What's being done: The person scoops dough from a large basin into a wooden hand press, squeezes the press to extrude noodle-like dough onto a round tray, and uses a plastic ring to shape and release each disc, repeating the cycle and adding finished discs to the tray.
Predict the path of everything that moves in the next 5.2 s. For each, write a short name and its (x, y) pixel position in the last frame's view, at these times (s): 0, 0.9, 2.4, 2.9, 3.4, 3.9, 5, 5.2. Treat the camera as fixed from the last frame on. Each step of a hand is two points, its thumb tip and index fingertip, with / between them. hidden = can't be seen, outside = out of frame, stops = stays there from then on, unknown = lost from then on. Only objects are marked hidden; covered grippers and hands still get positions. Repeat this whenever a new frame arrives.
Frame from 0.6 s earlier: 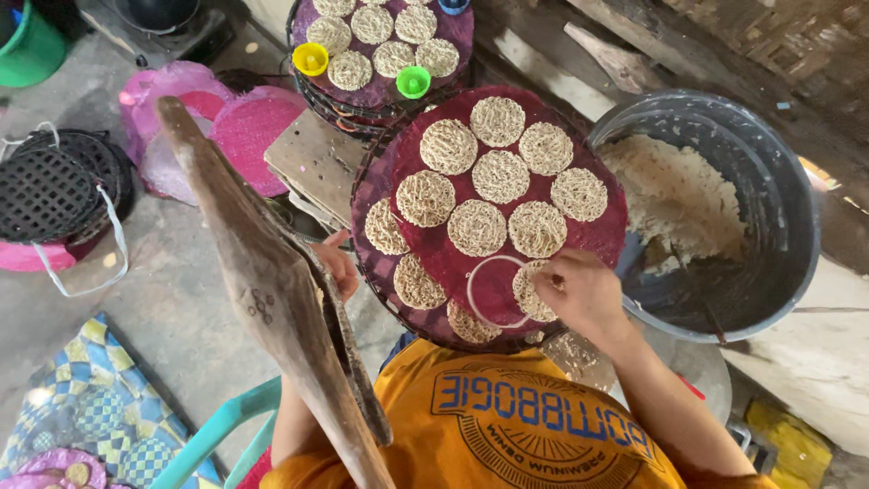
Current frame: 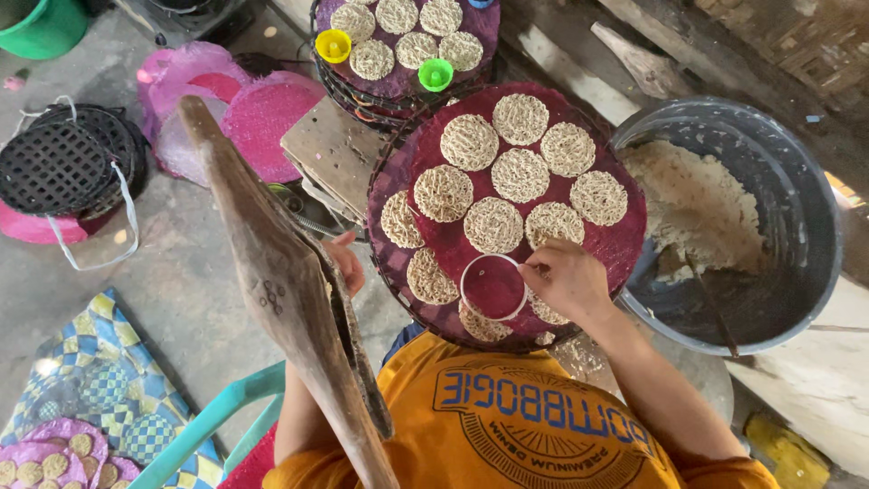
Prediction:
wooden press barrel half: (282, 285) (690, 258) (496, 218) (513, 228) (514, 235) (520, 233) (662, 235) (676, 248)
wooden press plunger with white peg: (346, 319) (799, 330) (639, 239) (650, 253) (649, 256) (625, 282) (660, 299) (651, 305)
long wooden spatula: (710, 304) hidden (729, 298) (718, 333) (665, 331) (799, 339) outside outside
scooped lump of dough: hidden hidden hidden (641, 311) (600, 298) (675, 278) (754, 226) (723, 245)
left hand: (357, 293)/(351, 269) (607, 269)/(617, 253) (556, 253)/(551, 224) (565, 277)/(566, 240) (566, 284)/(566, 246) (576, 270)/(584, 230) (667, 235)/(656, 217) (679, 245)/(670, 230)
right hand: (523, 266)/(533, 269) (809, 294)/outside (730, 307)/(725, 306) (727, 338)/(709, 334) (679, 343)/(669, 337) (798, 342)/(789, 324) outside outside

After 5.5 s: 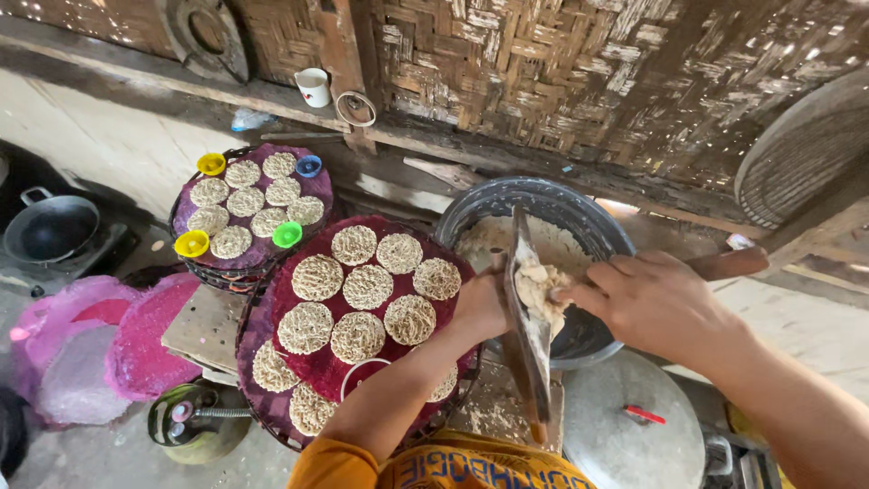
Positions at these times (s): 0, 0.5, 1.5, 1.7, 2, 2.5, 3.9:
wooden press barrel half: (530, 307) (492, 286) (524, 304) (515, 298) (511, 286) (513, 297) (484, 284)
long wooden spatula: (645, 278) (677, 262) (665, 255) (635, 263) (658, 245) (646, 268) (671, 270)
scooped lump of dough: (542, 292) (503, 262) (530, 282) (520, 276) (513, 266) (520, 277) (492, 267)
left hand: (520, 301)/(513, 285) (501, 276)/(491, 268) (516, 303)/(506, 283) (514, 294)/(503, 276) (501, 287)/(496, 275) (508, 296)/(502, 280) (496, 263)/(505, 254)
right hand: (597, 301)/(568, 289) (639, 274)/(663, 256) (592, 283)/(607, 269) (581, 291)/(571, 273) (654, 255)/(680, 239) (589, 291)/(595, 272) (641, 276)/(659, 264)

